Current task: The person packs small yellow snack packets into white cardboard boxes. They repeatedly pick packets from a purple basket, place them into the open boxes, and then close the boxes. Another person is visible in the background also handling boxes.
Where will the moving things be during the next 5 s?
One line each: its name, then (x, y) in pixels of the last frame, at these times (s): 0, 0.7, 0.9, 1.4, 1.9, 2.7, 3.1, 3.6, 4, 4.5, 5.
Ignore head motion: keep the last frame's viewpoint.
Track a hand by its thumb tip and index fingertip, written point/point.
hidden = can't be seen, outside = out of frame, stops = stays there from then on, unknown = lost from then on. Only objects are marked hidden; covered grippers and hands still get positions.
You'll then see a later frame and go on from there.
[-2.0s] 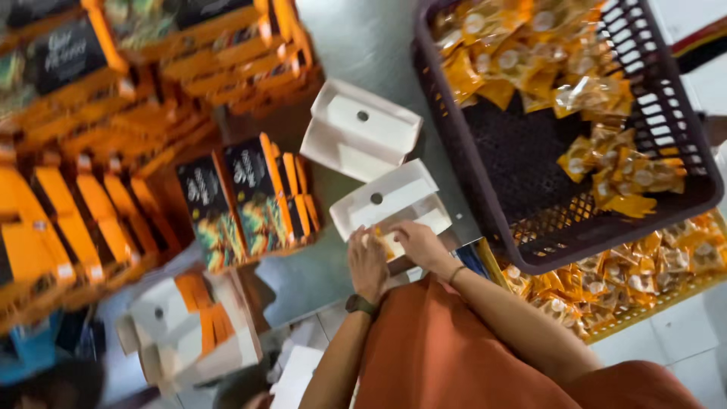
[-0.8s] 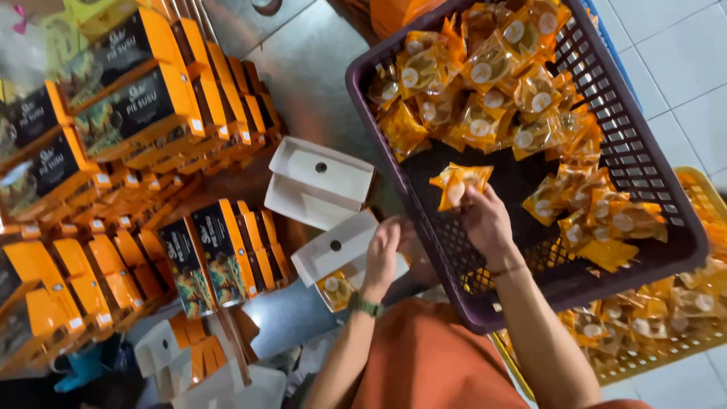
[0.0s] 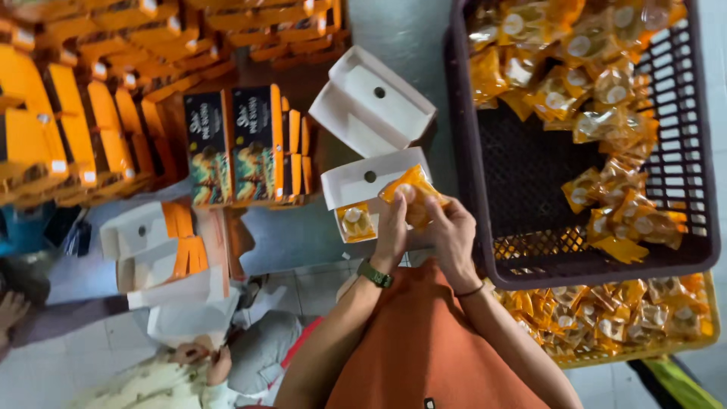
yellow snack packet: (409, 193) (384, 212) stops
yellow snack packet: hidden hidden hidden hidden (561, 98) (468, 157) (449, 176) (429, 202) (410, 212) (395, 211) hidden
yellow snack packet: hidden hidden hidden hidden hidden (531, 160) (459, 178) (425, 201) (406, 213) hidden hidden
left hand: (408, 191)/(409, 185) (368, 243)/(354, 215) (369, 244)/(351, 212) (372, 227)/(362, 201) (401, 221)/(393, 196) (478, 149)/(481, 143) (437, 172)/(441, 172) (357, 224)/(354, 207) (368, 237)/(354, 210) (377, 221)/(372, 193) (389, 212)/(384, 190)
right hand: (429, 204)/(429, 205) (398, 213)/(406, 203) (389, 224)/(400, 226) (400, 216)/(406, 216) (564, 105)/(552, 128) (533, 177)/(524, 184) (477, 201)/(497, 185) (428, 203)/(442, 188) (403, 206)/(403, 196) (402, 220)/(399, 204) (403, 218)/(408, 213)

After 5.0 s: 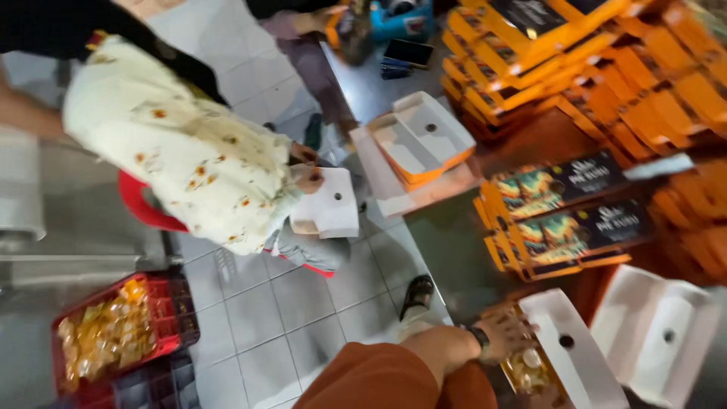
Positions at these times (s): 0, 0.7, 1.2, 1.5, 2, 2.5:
Pie Susu cardboard box: (557, 352) (542, 359) (538, 371) (530, 367) (521, 367) (559, 360)
left hand: (524, 364)/(546, 352) (556, 320)/(544, 323) (505, 347)/(546, 344) (485, 353)/(543, 336) (516, 341)/(530, 335) (508, 365)/(530, 315)
right hand: (527, 384)/(534, 388) (578, 398)/(573, 391) (502, 371)/(562, 380) (526, 383)/(553, 375) (535, 382)/(551, 376) (595, 407)/(597, 399)

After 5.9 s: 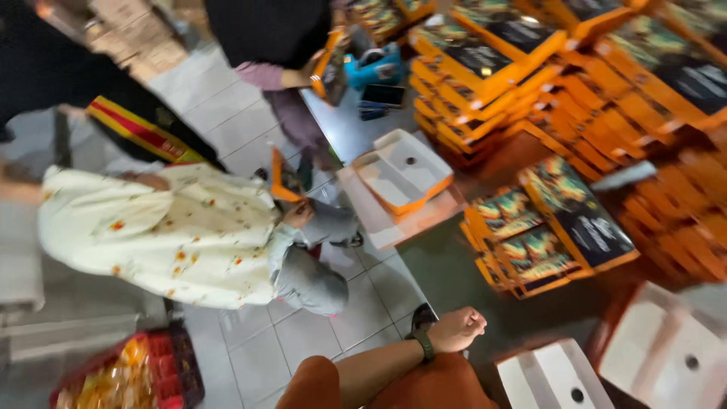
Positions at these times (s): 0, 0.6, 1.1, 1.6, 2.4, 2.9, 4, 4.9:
yellow snack packet: hidden hidden hidden hidden outside (608, 382) (516, 364) hidden
yellow snack packet: hidden hidden hidden hidden outside (600, 396) (509, 363) (523, 391)
left hand: (481, 330)/(485, 336) (488, 345)/(486, 347) (506, 380)/(502, 380) (527, 400)/(519, 396) outside (593, 373)/(587, 369) (503, 355)/(505, 345) (534, 400)/(529, 373)
right hand: (541, 399)/(543, 397) outside outside outside outside outside/(605, 406) (508, 373)/(514, 380) outside

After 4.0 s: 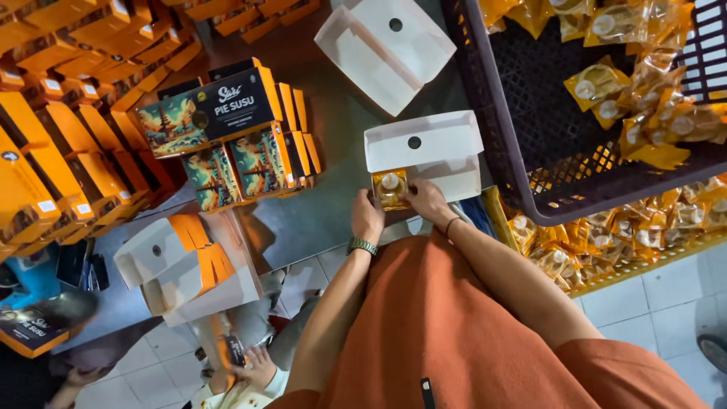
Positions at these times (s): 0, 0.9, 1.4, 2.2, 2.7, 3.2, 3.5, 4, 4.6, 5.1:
yellow snack packet: (392, 191) (417, 186) (417, 186) (417, 186) (417, 186) hidden hidden hidden hidden hidden
yellow snack packet: hidden hidden (511, 16) (412, 146) (409, 175) (421, 168) (435, 163) (451, 174) stops
yellow snack packet: hidden hidden hidden hidden (526, 106) (545, 141) (543, 135) stops
left hand: (379, 202)/(372, 195) (422, 185)/(401, 180) (426, 160)/(409, 156) (393, 150)/(397, 130) (395, 171)/(393, 165) (417, 160)/(415, 158) (436, 164)/(424, 155) (414, 184)/(396, 175) (419, 205)/(403, 181) (436, 195)/(420, 169)
right hand: (397, 200)/(406, 191) (503, 46)/(510, 41) (517, 24)/(528, 14) outside (541, 118)/(543, 123) (555, 169)/(563, 165) (448, 197)/(466, 165) (454, 179)/(466, 166) (447, 185)/(449, 162) (547, 128)/(577, 121)

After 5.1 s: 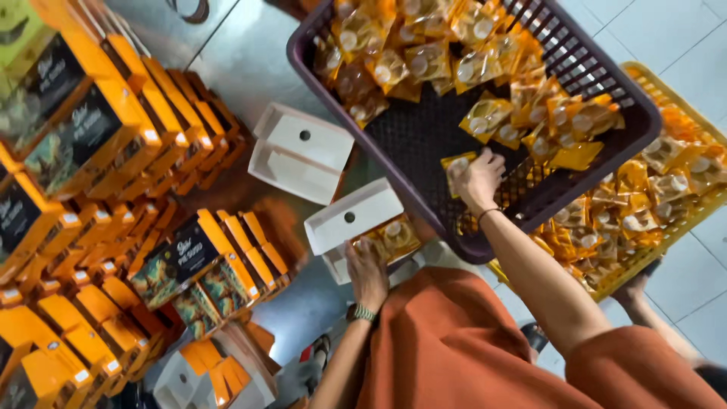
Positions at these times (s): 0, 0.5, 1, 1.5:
yellow snack packet: (459, 173) (473, 130) (409, 185) (348, 248)
left hand: (384, 259)/(362, 241) (379, 235)/(364, 221) (388, 218)/(377, 198) (336, 267)/(331, 248)
right hand: (457, 168)/(480, 153) (475, 124)/(471, 112) (416, 191)/(418, 177) (360, 270)/(362, 255)

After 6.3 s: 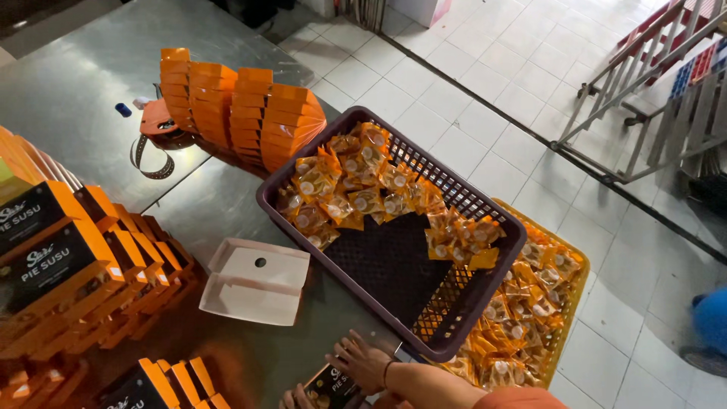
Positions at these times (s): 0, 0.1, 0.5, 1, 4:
Pie Susu cardboard box: (332, 385) (330, 388) (312, 398) outside hidden
right hand: (355, 396)/(328, 365) (355, 394)/(327, 364) (335, 367)/(322, 340) (356, 358)/(349, 348) (351, 197)/(355, 202)

